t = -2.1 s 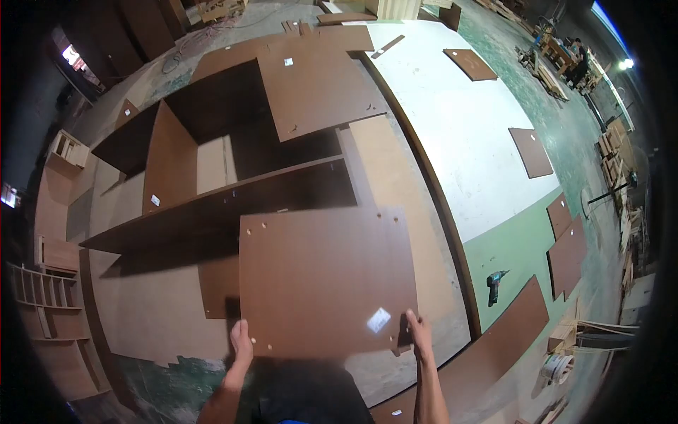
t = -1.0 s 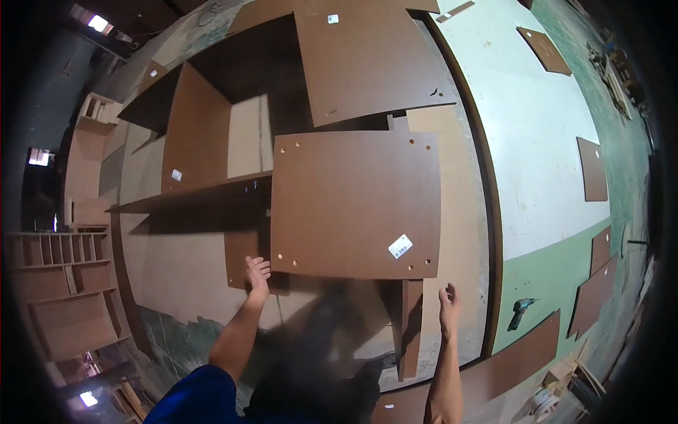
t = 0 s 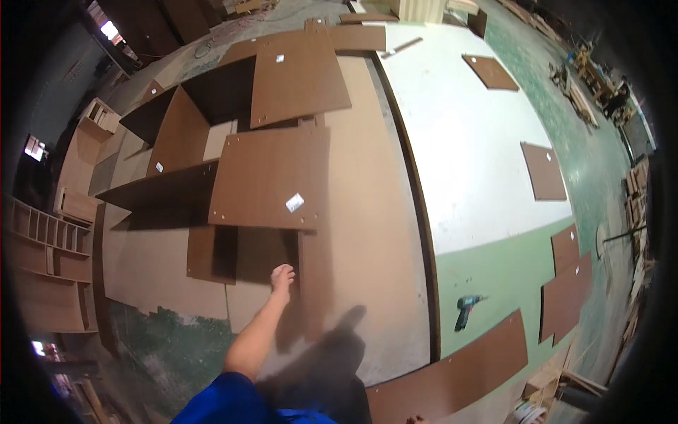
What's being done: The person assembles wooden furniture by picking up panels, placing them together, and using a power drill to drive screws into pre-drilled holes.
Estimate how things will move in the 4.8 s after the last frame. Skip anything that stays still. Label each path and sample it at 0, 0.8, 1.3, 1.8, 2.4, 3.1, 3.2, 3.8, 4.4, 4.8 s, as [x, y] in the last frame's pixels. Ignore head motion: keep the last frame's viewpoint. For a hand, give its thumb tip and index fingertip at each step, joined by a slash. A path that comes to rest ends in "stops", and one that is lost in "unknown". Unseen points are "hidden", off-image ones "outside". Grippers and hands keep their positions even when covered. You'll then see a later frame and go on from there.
brown panel with corner pins and label: [490, 72] [490, 72] [490, 72] [490, 72] [490, 72] [490, 72] [490, 72] [490, 72] [465, 87] [466, 86]
left hand: [281, 268]/[282, 267] [261, 283]/[263, 289] [277, 217]/[281, 218] [350, 139]/[353, 143] [364, 40]/[365, 43] [386, 28]/[385, 30] [388, 26]/[388, 28] [416, 21]/[416, 22] stops
right hand: [410, 420]/[409, 418] [415, 266]/[415, 268] [429, 272]/[429, 276] [476, 170]/[475, 170] [480, 97]/[479, 102] [464, 39]/[463, 41] [464, 37]/[463, 40] [444, 66]/[441, 68] [466, 60]/[466, 63] [475, 60]/[475, 63]

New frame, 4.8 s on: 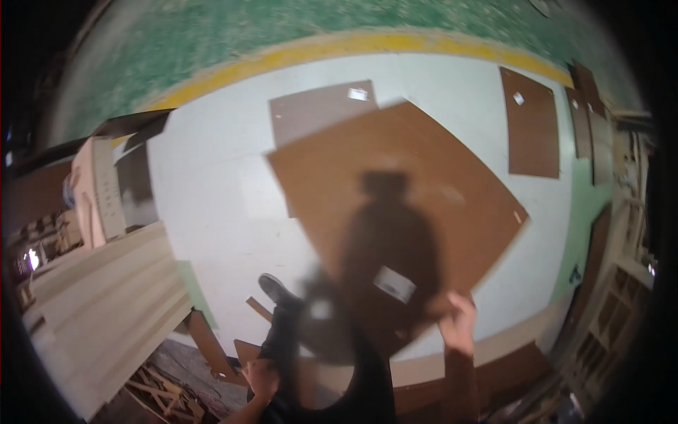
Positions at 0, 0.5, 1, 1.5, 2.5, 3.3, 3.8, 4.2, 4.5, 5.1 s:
brown panel with corner pins and label: [397, 217] [483, 259] [462, 256] stops
left hand: [272, 370]/[273, 368] [273, 368]/[274, 365] [277, 369]/[279, 366] [265, 327]/[268, 324] [151, 323]/[157, 322] [280, 343]/[283, 342] [223, 423]/[225, 419] outside [213, 404]/[215, 402] [148, 410]/[149, 409]
right hand: [448, 298]/[442, 282] [491, 316]/[491, 308] [476, 343]/[474, 343] [416, 310]/[414, 308] [186, 112]/[186, 116] [76, 332]/[81, 328] [110, 409]/[111, 411] [128, 420]/[130, 420] [136, 408]/[138, 407] [144, 363]/[144, 362]

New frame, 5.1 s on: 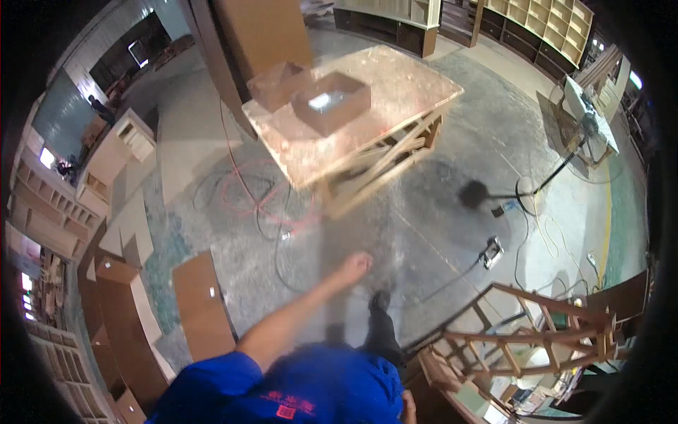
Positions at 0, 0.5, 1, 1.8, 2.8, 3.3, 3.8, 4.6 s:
wooden box of screws: [280, 86] [280, 86] [287, 89] [292, 107] [289, 91] [289, 91] hidden hidden
small metal connector screw: hidden hidden hidden hidden hidden [257, 104] [226, 224] [169, 336]
left hand: [369, 265]/[370, 263] [294, 165]/[292, 161] [295, 105]/[290, 108] [290, 119]/[294, 120] [294, 98]/[295, 99] [254, 98]/[258, 99] [217, 221]/[222, 219] [169, 340]/[171, 337]
right hand: [399, 392]/[398, 393] [426, 177]/[426, 177] [326, 113]/[330, 110] [331, 119]/[331, 116] [332, 119]/[332, 120] [335, 122]/[338, 124] [252, 180]/[248, 177] [163, 331]/[164, 331]

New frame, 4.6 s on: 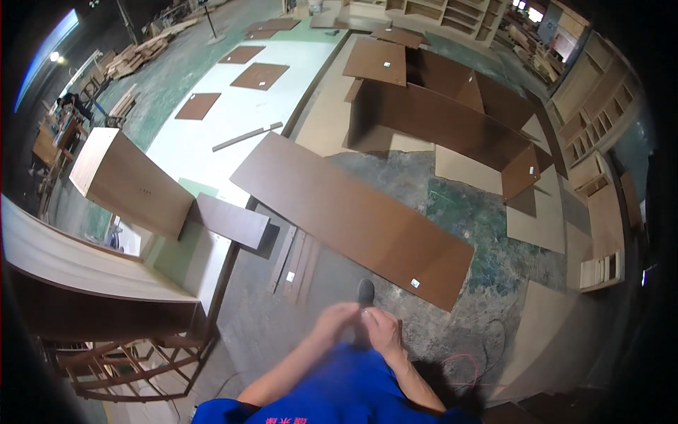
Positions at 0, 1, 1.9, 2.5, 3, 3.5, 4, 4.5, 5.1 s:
teal and black cordless drill: hidden [330, 32] [330, 32] [330, 32] [330, 32] [330, 32] [327, 38] [333, 20] [348, 14]
left hand: [355, 308]/[359, 308] [260, 171]/[263, 171] [263, 97]/[265, 99] [301, 25]/[300, 26] [316, 49]/[314, 50] [344, 24]/[345, 25] [387, 14]/[388, 14] [385, 15]/[386, 16] [385, 26]/[384, 28]
right hand: [366, 316]/[367, 314] [380, 151]/[380, 155] [344, 61]/[345, 64] [354, 43]/[357, 47] [361, 12]/[362, 14] [354, 17]/[354, 18] [332, 38]/[327, 39] [334, 22]/[333, 23] [350, 13]/[350, 15]

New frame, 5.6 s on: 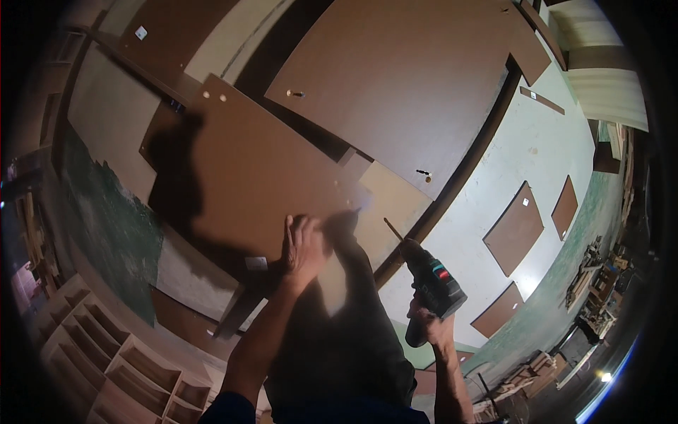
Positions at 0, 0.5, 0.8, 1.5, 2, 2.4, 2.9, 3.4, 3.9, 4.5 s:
teal and black cordless drill: [432, 288] [409, 228] [400, 214] [402, 207] [446, 234] [453, 231] [460, 261] [447, 261] [431, 209] [423, 199]
small metal connector screw: hidden hidden hidden hidden hidden hidden [353, 190] [341, 180] [351, 170] [346, 167]
left hand: [327, 242]/[319, 236] [322, 219]/[311, 216] [319, 220]/[311, 217] [321, 223]/[311, 218] [355, 197]/[361, 200] [366, 244]/[371, 244] [343, 192]/[360, 192] [361, 186]/[364, 190] [365, 179]/[377, 169] [364, 174]/[373, 165]
right hand: [418, 306]/[419, 295] [396, 251]/[399, 246] [389, 235]/[395, 229] [397, 239]/[406, 212] [425, 264]/[427, 249] [429, 261]/[429, 245] [436, 288]/[437, 269] [441, 288]/[439, 272] [423, 242]/[427, 233] [428, 234]/[430, 230]

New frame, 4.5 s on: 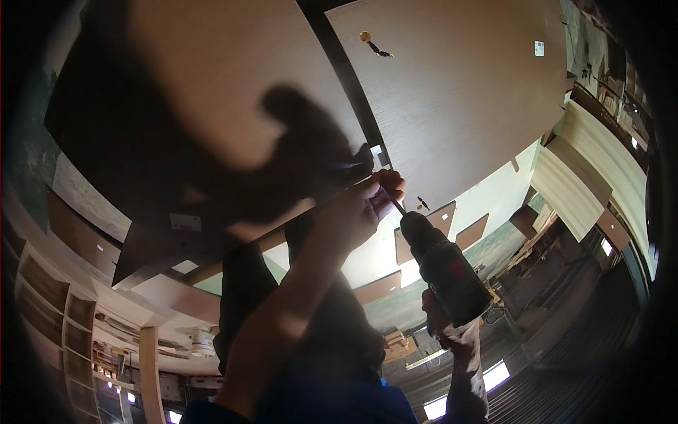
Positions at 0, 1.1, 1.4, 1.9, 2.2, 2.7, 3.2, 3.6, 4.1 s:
brown panel with round holes and label: [201, 122] [201, 122] [201, 122] [202, 94] [209, 88] [161, 170] [365, 278] [331, 283] [302, 273]
teal and black cordless drill: [449, 276] [445, 288] [491, 159] [481, 109] stops
left hand: [376, 179]/[391, 176] [370, 168]/[383, 172] [233, 219]/[234, 203] [85, 159]/[96, 137] [86, 159]/[111, 139] [88, 242]/[113, 208] [346, 370]/[329, 325] [391, 339]/[380, 314] [363, 292]/[355, 277]
right hand: [429, 295]/[429, 289] [438, 296]/[445, 261] [481, 187]/[495, 160] [471, 180]/[497, 163] [290, 237]/[298, 208] [275, 284]/[261, 268] [301, 328]/[296, 313] [277, 337]/[280, 326] [265, 337]/[265, 326]

